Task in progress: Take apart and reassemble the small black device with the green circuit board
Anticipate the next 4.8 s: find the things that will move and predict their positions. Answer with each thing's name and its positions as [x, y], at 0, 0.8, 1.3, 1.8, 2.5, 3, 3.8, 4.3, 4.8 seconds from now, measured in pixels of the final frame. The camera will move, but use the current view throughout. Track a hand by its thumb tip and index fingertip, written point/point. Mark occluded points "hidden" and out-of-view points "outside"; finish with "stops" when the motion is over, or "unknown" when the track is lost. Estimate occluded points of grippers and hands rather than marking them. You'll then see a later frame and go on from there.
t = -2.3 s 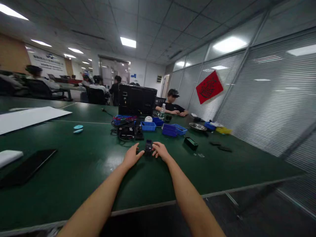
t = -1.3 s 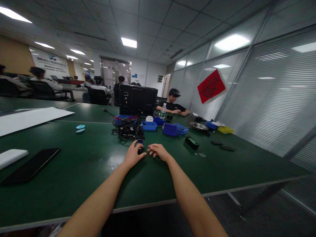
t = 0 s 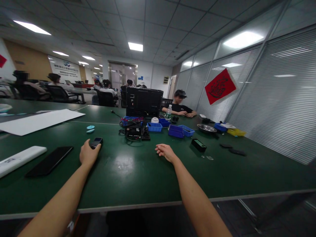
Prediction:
black device casing: [96, 143] [111, 145] [116, 149] [116, 149] [116, 149] [116, 149] [118, 146] [91, 140] [120, 145]
left hand: [100, 143]/[89, 140] [113, 147]/[109, 143] unknown

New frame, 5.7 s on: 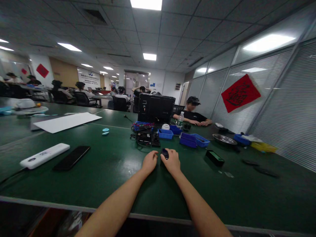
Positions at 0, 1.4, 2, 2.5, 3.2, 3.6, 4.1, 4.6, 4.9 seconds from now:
black device casing: [165, 154] [185, 152] [185, 147] [171, 156] [171, 158] [171, 157] [170, 161] stops
green circuit board with display: hidden hidden hidden [186, 152] [186, 152] [186, 152] [184, 153] [186, 153] [193, 153]
left hand: [156, 156]/[158, 153] [154, 157]/[156, 152] [155, 158]/[156, 153] [155, 158]/[156, 153] [155, 158]/[157, 153] [155, 158]/[157, 153] [167, 167]/[170, 158] [168, 171]/[172, 162] [166, 166]/[170, 158]
right hand: [163, 155]/[166, 149] [184, 156]/[189, 154] [187, 149]/[189, 148] [171, 160]/[174, 151] [177, 153]/[177, 156] [175, 156]/[175, 157] [186, 151]/[185, 152] [189, 156]/[190, 155] [192, 154]/[194, 155]

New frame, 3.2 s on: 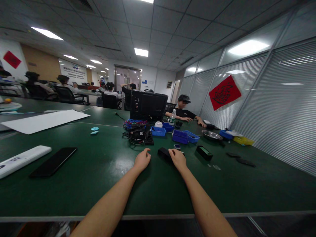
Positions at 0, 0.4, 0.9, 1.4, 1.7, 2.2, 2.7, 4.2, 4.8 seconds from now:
black device casing: [164, 155] [164, 154] [164, 158] [163, 158] [163, 158] [163, 157] [162, 158] [158, 158] [159, 158]
green circuit board with display: [178, 148] [178, 148] [177, 149] [178, 150] [185, 150] [180, 150] [178, 149] [160, 151] [159, 154]
left hand: [149, 156]/[150, 151] [149, 156]/[150, 151] [161, 164]/[164, 155] [162, 168]/[166, 159] [160, 164]/[163, 155] [157, 160]/[159, 153] [157, 161]/[158, 152] [155, 163]/[152, 147] [155, 162]/[152, 146]
right hand: [170, 150]/[170, 153] [169, 153]/[168, 154] [179, 147]/[178, 149] [181, 152]/[182, 151] [184, 150]/[186, 151] [180, 152]/[183, 151] [177, 152]/[181, 150] [166, 156]/[164, 150] [165, 159]/[163, 152]

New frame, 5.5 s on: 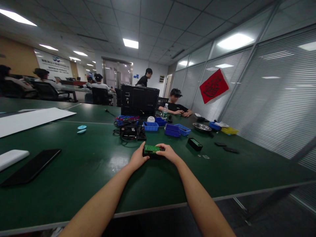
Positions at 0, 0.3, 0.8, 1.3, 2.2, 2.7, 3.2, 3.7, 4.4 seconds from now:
black device casing: [152, 153] [152, 153] [152, 154] [152, 153] [162, 147] [172, 145] [165, 145] [165, 145] [160, 148]
green circuit board with display: [152, 149] [152, 150] [152, 151] [152, 151] [162, 145] [172, 143] hidden hidden hidden
right hand: [157, 153]/[156, 147] [157, 152]/[156, 147] [156, 154]/[155, 148] [154, 157]/[154, 148] [163, 149]/[166, 146] [174, 144]/[176, 145] [166, 149]/[169, 144] [167, 149]/[170, 143] [166, 143]/[167, 142]

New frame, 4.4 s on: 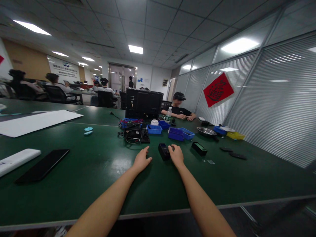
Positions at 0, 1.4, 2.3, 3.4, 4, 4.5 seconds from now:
black device casing: [164, 151] [149, 153] [105, 148] [83, 146] [112, 152] [141, 152]
left hand: [150, 159]/[149, 147] [155, 161]/[152, 150] [107, 153]/[106, 145] [87, 149]/[79, 146] [110, 156]/[108, 149] [142, 157]/[138, 152]
right hand: [169, 146]/[170, 146] [157, 150]/[156, 153] [161, 150]/[159, 150] stops

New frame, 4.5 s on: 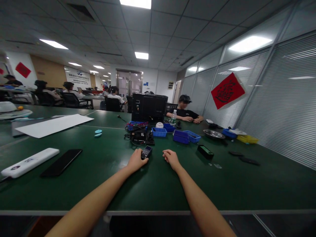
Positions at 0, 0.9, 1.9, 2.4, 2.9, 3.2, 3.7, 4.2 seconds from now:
black device casing: [146, 153] [161, 151] [175, 149] [179, 149] [174, 145] [167, 150] [163, 153] [164, 154]
left hand: [147, 159]/[143, 153] [153, 163]/[156, 156] [150, 161]/[152, 153] [151, 161]/[153, 153] [151, 161]/[153, 153] [151, 161]/[153, 153] [151, 161]/[153, 154] [151, 161]/[154, 156]
right hand: [164, 153]/[162, 152] [162, 156]/[166, 148] [175, 153]/[180, 149] [178, 152]/[183, 149] [174, 149]/[178, 143] [170, 154]/[169, 147] [170, 150]/[169, 147] [169, 150]/[171, 149]

